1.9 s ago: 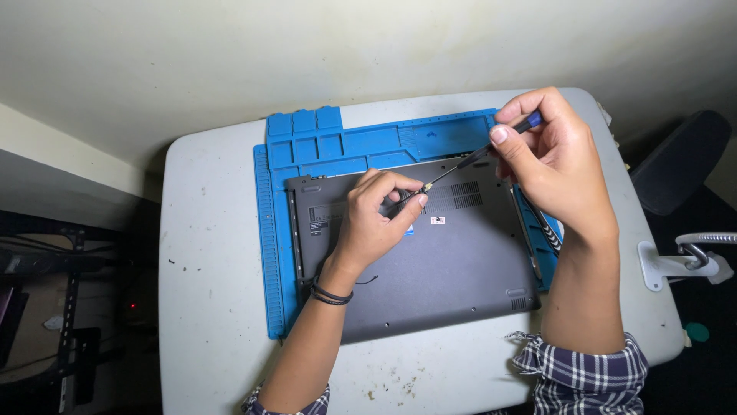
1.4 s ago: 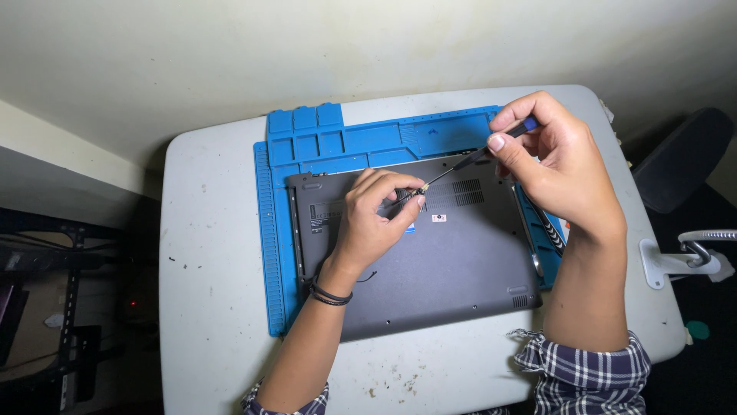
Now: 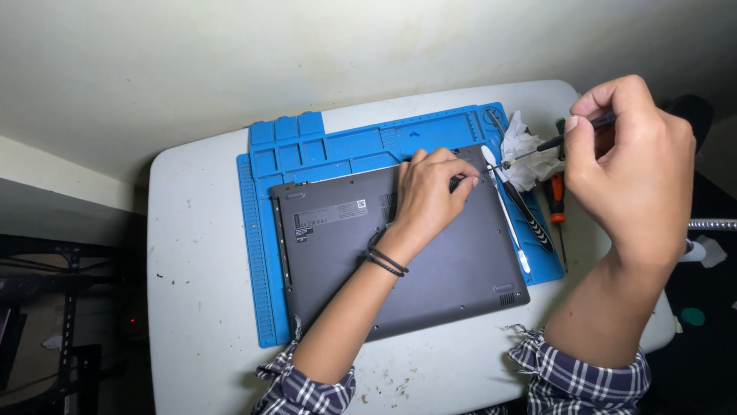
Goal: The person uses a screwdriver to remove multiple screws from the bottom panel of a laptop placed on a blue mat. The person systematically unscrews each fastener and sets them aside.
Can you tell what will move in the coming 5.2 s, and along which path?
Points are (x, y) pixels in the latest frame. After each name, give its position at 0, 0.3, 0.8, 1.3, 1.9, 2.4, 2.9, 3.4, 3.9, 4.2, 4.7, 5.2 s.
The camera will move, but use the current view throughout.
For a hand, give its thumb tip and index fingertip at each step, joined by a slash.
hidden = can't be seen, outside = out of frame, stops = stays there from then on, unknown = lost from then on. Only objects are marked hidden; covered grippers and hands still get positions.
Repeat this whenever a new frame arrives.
black precision screwdriver with blue cap: (552, 143) (560, 141) (554, 142) (555, 144) (533, 146) (486, 160) (486, 157) (470, 164) (473, 164) (475, 165) (527, 136) (529, 135)
left hand: (473, 180)/(477, 180) (477, 181)/(480, 182) (481, 180)/(482, 183) (475, 182)/(481, 179) (471, 193)/(477, 173) (423, 200)/(429, 192) (432, 201)/(429, 196) (416, 199)/(413, 204) (422, 197)/(420, 203) (413, 187)/(409, 198) (414, 188)/(419, 194) (388, 183)/(397, 184)
right hand: (584, 121)/(585, 120) (596, 118)/(598, 116) (585, 120)/(586, 119) (585, 121)/(589, 121) (559, 124)/(563, 126) (506, 140)/(509, 138) (501, 130)/(511, 132) (486, 142)/(492, 143) (490, 142)/(494, 145) (493, 147)/(496, 149) (561, 112)/(566, 116) (562, 112)/(566, 114)

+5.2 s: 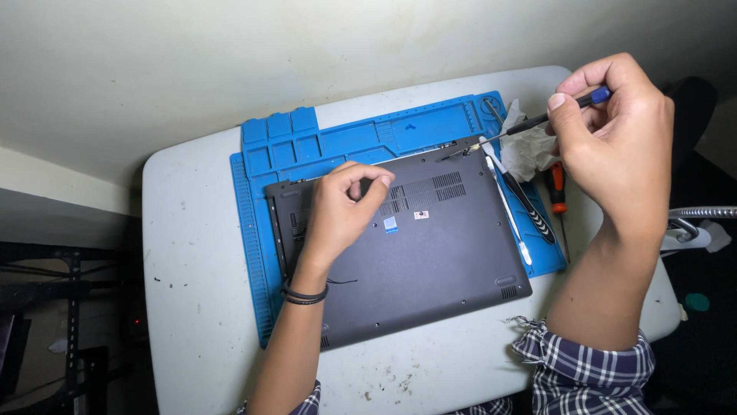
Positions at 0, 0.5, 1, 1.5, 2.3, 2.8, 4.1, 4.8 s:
black precision screwdriver with blue cap: (527, 124) (522, 126) (531, 123) (531, 123) (527, 123) (511, 119) (452, 162) (491, 159)
left hand: (384, 179)/(394, 179) (416, 208)/(423, 215) (480, 217)/(489, 224) (494, 217)/(503, 227) (488, 213)/(504, 222) (445, 211)/(459, 217) (402, 208)/(406, 191) (439, 209)/(438, 192)
right hand: (562, 100)/(565, 102) (552, 101)/(555, 103) (559, 99)/(561, 103) (557, 100)/(560, 102) (554, 98)/(558, 100) (538, 92)/(543, 94) (472, 143)/(479, 123) (528, 132)/(538, 109)

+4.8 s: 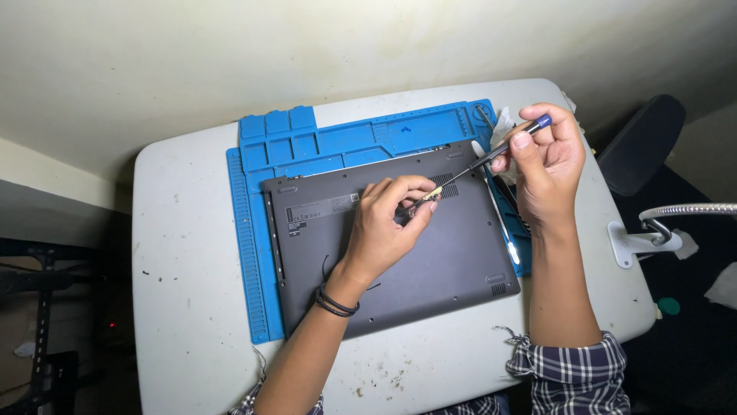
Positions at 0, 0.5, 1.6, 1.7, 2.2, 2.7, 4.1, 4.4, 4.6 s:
black precision screwdriver with blue cap: (484, 159) (477, 156) (474, 156) (476, 155) (478, 156) (478, 159) (498, 152) stops
left hand: (434, 204)/(434, 188) (424, 199)/(423, 188) (420, 190)/(420, 193) (422, 194)/(424, 196) (428, 194)/(429, 199) (435, 201)/(442, 202) (512, 285)/(510, 290) stops
right hand: (519, 133)/(528, 114) (502, 131)/(513, 124) (497, 132)/(507, 126) (497, 133)/(507, 125) (502, 132)/(510, 122) (498, 133)/(507, 125) (530, 123)/(538, 118) stops

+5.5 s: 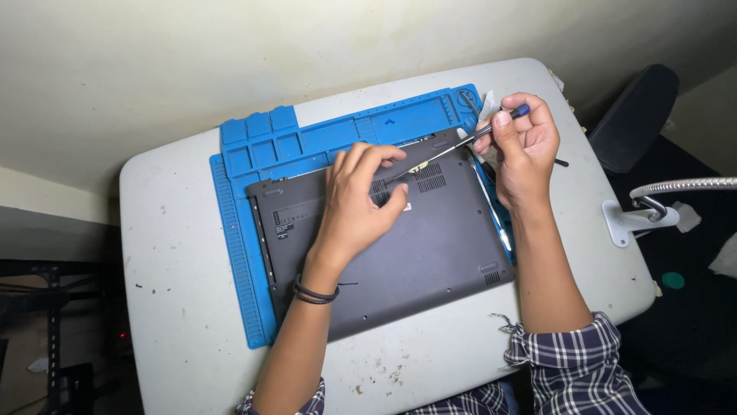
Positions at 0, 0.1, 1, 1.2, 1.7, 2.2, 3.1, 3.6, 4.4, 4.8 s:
black precision screwdriver with blue cap: (471, 138) (461, 143) (455, 148) (454, 149) (448, 150) (456, 144) (467, 137) stops
left hand: (403, 193)/(407, 165) (398, 192)/(396, 163) (405, 191)/(403, 186) (403, 190)/(401, 188) (388, 181)/(387, 184) (385, 173)/(386, 173) (407, 192)/(414, 186) (436, 258)/(440, 256) (450, 295)/(448, 292) (443, 272)/(450, 274)
right hand: (499, 111)/(506, 101) (488, 116)/(496, 103) (473, 121)/(484, 112) (469, 123)/(480, 115) (465, 127)/(474, 116) (482, 116)/(491, 108) (496, 110)/(503, 105) stops

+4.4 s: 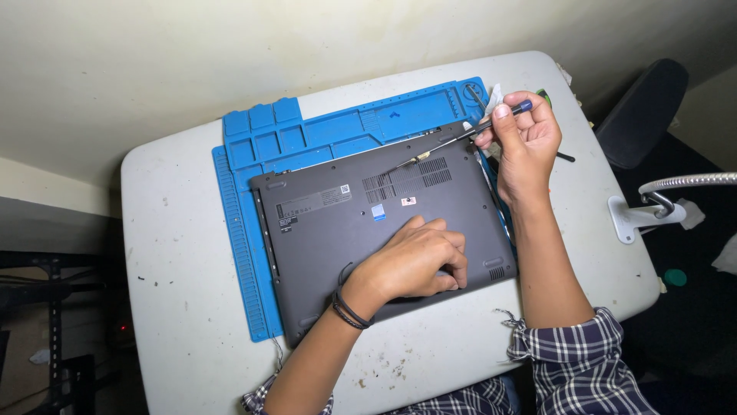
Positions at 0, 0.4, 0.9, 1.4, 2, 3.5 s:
black precision screwdriver with blue cap: (470, 133) (469, 132) (464, 137) (457, 143) (457, 144) (452, 140)
left hand: (455, 290)/(452, 287) (448, 267)/(454, 269) (388, 185)/(397, 161) (401, 190)/(407, 177) (404, 191)/(403, 185) (391, 168)/(391, 169)
right hand: (499, 104)/(507, 99) (500, 105)/(508, 99) (493, 109)/(499, 101) (481, 116)/(488, 106) (477, 118)/(484, 112) (478, 115)/(484, 111)

